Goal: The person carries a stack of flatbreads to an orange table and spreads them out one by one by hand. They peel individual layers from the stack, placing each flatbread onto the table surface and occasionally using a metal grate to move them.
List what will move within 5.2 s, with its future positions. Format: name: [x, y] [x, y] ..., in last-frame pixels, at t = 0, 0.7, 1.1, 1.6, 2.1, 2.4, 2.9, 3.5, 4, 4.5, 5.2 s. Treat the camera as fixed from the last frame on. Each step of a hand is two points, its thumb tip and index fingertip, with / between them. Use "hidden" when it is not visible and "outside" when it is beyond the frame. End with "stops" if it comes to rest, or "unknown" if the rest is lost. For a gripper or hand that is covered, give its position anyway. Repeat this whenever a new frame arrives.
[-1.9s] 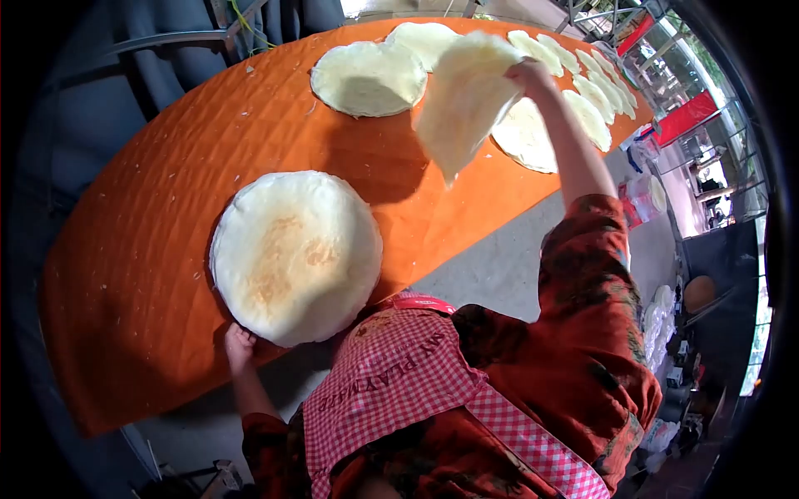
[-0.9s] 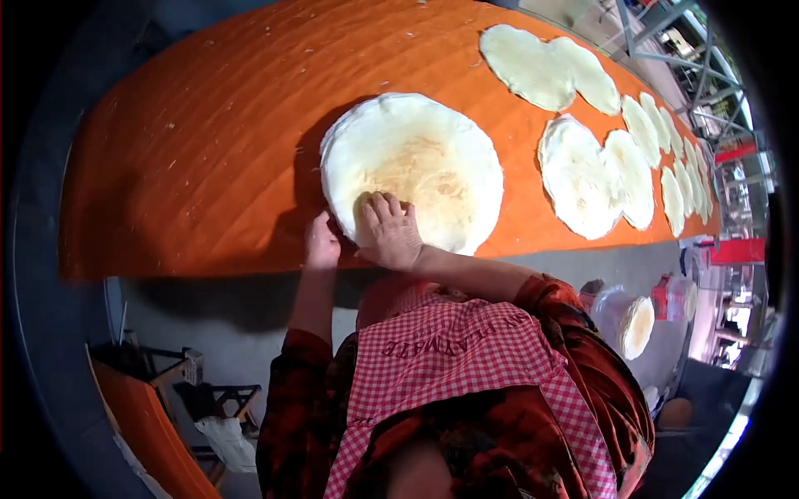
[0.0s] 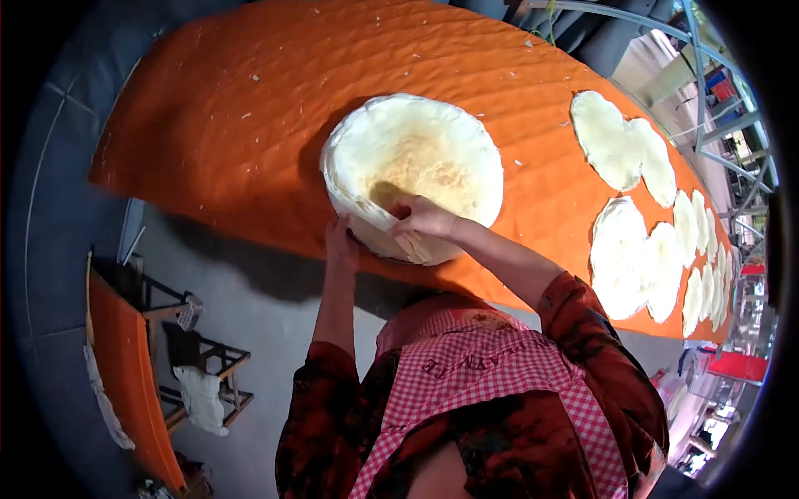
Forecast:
large stack of flatbreads: [412, 175] [421, 169] [417, 172] [406, 163] [351, 171] [348, 184] [348, 178] [260, 159] [272, 148] [277, 155] [238, 137]
thin round flatbread: [409, 170] [406, 180] [520, 68] [482, 54] stops
thin round flatbread: hidden hidden hidden hidden [373, 174] [480, 125] [549, 197] stops
thin round flatbread: hidden hidden hidden hidden hidden hidden hidden [292, 157] [285, 157] [386, 32] [413, 24]
left hand: [345, 212]/[351, 206] [351, 208]/[359, 202] [345, 210]/[352, 205] [329, 193]/[351, 193] [293, 206]/[297, 201] [288, 201]/[293, 201] [264, 193]/[288, 198] [202, 189]/[220, 183] [217, 201]/[222, 195] [209, 189]/[215, 187] [190, 166]/[204, 161]
right hand: [395, 232]/[393, 218] [442, 144]/[440, 152] [589, 34]/[596, 31] [362, 231]/[371, 196] [321, 211]/[326, 209] [526, 150]/[541, 149] [311, 234]/[323, 201] [229, 209]/[233, 185] [230, 205]/[231, 201] outside [196, 186]/[203, 159]

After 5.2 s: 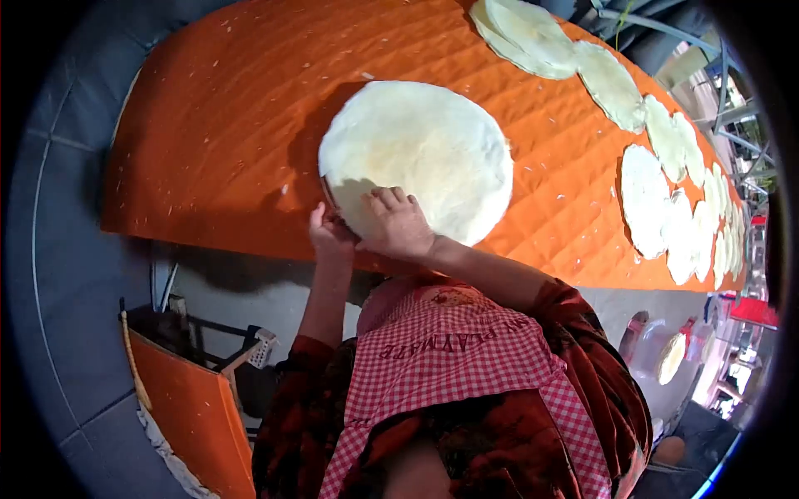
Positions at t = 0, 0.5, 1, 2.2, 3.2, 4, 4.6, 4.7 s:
round slatted metal grate: [409, 168] [369, 197] [377, 190] hidden [291, 201] [292, 193] [260, 170] [246, 173]
large stack of flatbreads: [416, 165] [373, 190] [381, 186] [365, 179] [295, 190] [294, 183] [259, 160] [246, 165]
thin round flatbread: hidden [402, 172] [399, 170] [402, 170] [348, 175] [356, 36] [393, 7] [393, 7]
left hand: [322, 204]/[344, 195] [311, 229]/[315, 221] [313, 232]/[324, 221] [318, 225]/[318, 216] [254, 246]/[250, 240] [245, 249]/[237, 247] [213, 214]/[224, 204] [205, 217]/[216, 207]
right hand: [369, 237]/[372, 197] [347, 236]/[349, 230] [331, 246]/[346, 233] [392, 237]/[391, 203] [280, 239]/[284, 232] outside [244, 235]/[243, 194] [235, 236]/[232, 199]

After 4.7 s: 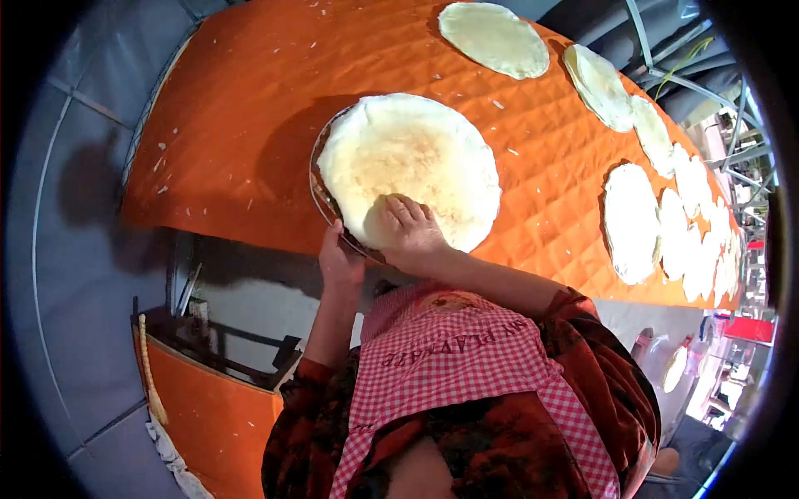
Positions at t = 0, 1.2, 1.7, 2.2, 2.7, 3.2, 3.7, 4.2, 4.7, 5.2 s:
round slatted metal grate: [399, 181] [355, 205] [325, 211] [284, 79] [299, 46] [678, 107] [712, 283] [714, 356] [730, 312] [737, 329]
large stack of flatbreads: [408, 173] [356, 208] [345, 200] [369, 180] [402, 153] hidden hidden hidden hidden hidden
thin round flatbread: [408, 173] [395, 152] [558, 145] [558, 145] [578, 155] [593, 224] [593, 224] hidden hidden hidden
left hand: [336, 222]/[349, 212] [306, 249]/[290, 230] [274, 239]/[284, 230] [287, 168]/[272, 161] [257, 123]/[240, 118] [720, 209]/[714, 177] [715, 268]/[712, 276] [717, 329]/[718, 328] [734, 296]/[732, 297] [740, 308]/[740, 306]
right hand: [388, 249]/[387, 208] [456, 137]/[453, 133] [415, 246]/[418, 194] [270, 238]/[270, 174] [578, 209]/[578, 217] [581, 254]/[565, 253] [709, 356]/[708, 339] [697, 378]/[697, 372] [725, 335]/[726, 327] [725, 344]/[725, 340]

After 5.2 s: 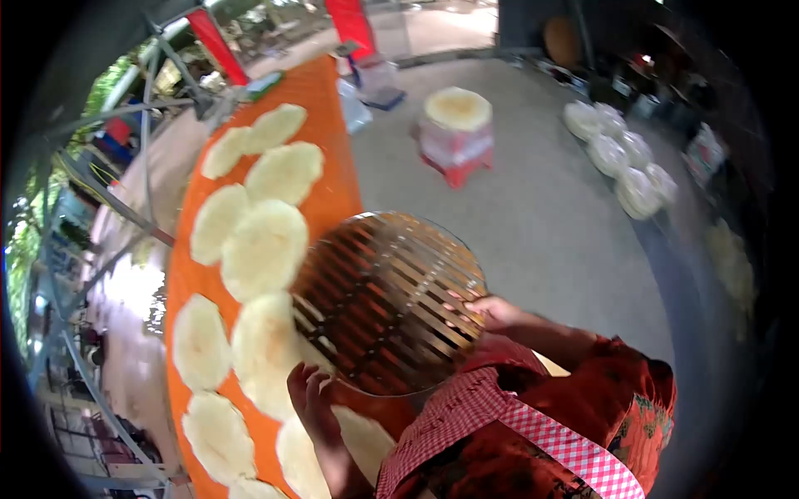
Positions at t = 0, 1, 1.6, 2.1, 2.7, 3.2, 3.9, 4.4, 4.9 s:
round slatted metal grate: [388, 303] [332, 57] [300, 63] stops
small stack of flatbreads: [285, 173] [285, 173] [285, 173] [284, 167] [271, 147] [286, 133] [294, 129] [294, 138] [302, 146]
thin round flatbread: hidden hidden hidden hidden hidden hidden [286, 111] [286, 115] [274, 85]
left hand: [313, 379]/[304, 366] [320, 112]/[319, 113] [327, 101]/[328, 104] [298, 108]/[298, 110] [293, 108]/[293, 111] [286, 109]/[283, 106] [287, 101]/[287, 102] [295, 106]/[293, 111] [291, 107]/[290, 113]
right hand: [469, 309]/[448, 293] [360, 63]/[357, 62] [318, 71]/[319, 75] [279, 110]/[283, 111] [252, 101]/[247, 107] [302, 91]/[294, 97] [292, 93]/[289, 98] [294, 96]/[290, 100] [268, 72]/[262, 74]

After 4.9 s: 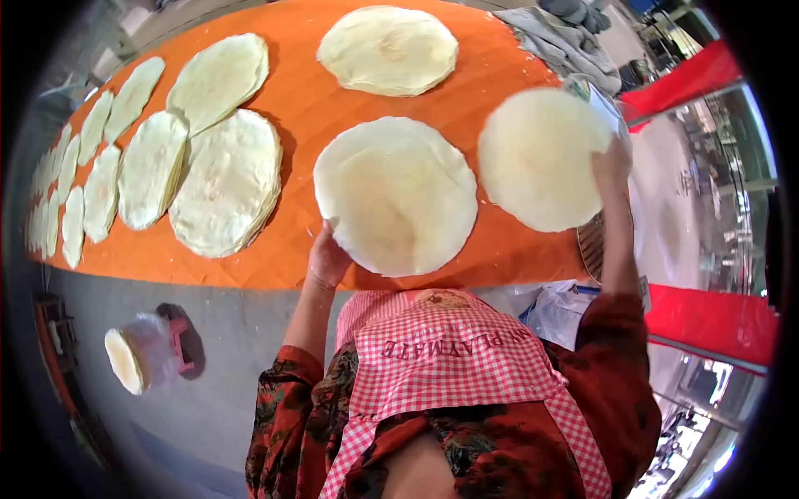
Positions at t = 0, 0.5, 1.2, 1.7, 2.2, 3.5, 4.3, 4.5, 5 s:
small stack of flatbreads: [395, 196] [408, 189] [410, 187] [364, 205] [355, 197] [484, 142] [530, 185] stops
thin round flatbread: hidden hidden [418, 182] [415, 162] [526, 85] stops
stack of pale flatbreads: [387, 50] [387, 50] [387, 50] [387, 50] [387, 50] [387, 50] [387, 51] [389, 51] [378, 36]
left hand: [330, 219]/[351, 208] [364, 206]/[376, 196] [380, 200]/[377, 196] [316, 215]/[318, 213] [316, 231]/[317, 219] [328, 203]/[328, 202] [330, 189]/[327, 181] stops
right hand: [564, 154]/[568, 135] [392, 213]/[389, 192] [396, 204]/[388, 194] [435, 120]/[436, 125] [539, 123]/[556, 122] [559, 155]/[553, 144] [430, 63]/[435, 74] [428, 61]/[436, 70] [415, 13]/outside

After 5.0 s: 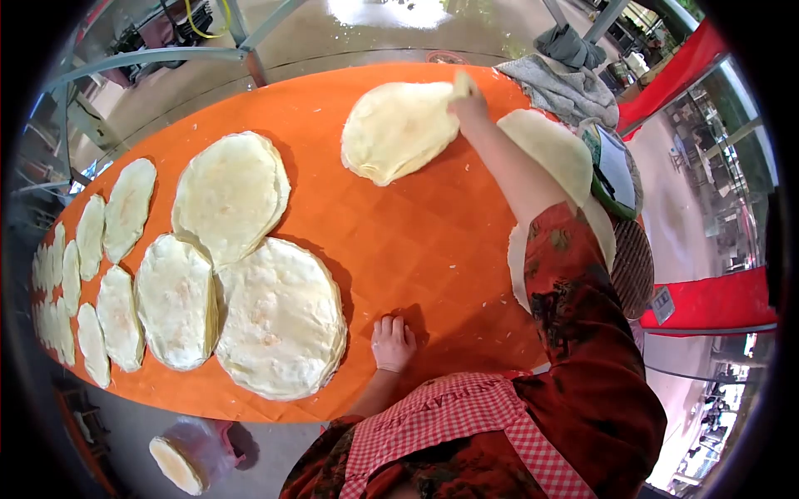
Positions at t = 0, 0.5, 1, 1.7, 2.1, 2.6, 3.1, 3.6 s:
stack of pale flatbreads: [402, 128] [323, 279] [329, 315] [350, 297] [346, 294] [339, 299] [342, 297] [344, 307]
thin round flatbread: hidden hidden [251, 426] [381, 222] [454, 118] [441, 137] stops
thin round flatbread: hidden hidden hidden hidden hidden [331, 308] [460, 186] [482, 206]
left hand: [405, 328]/[401, 322] [257, 336]/[290, 310] [280, 350]/[305, 331] [302, 349]/[304, 330] [302, 350]/[300, 329] [308, 345]/[303, 328] [289, 351]/[287, 334] [296, 347]/[301, 332]
right hand: [447, 104]/[459, 83] [360, 342]/[324, 320] [316, 348]/[317, 337] [407, 142]/[405, 149] [480, 178]/[482, 174] [336, 327]/[338, 325] [533, 171]/[531, 162] [322, 350]/[323, 329]

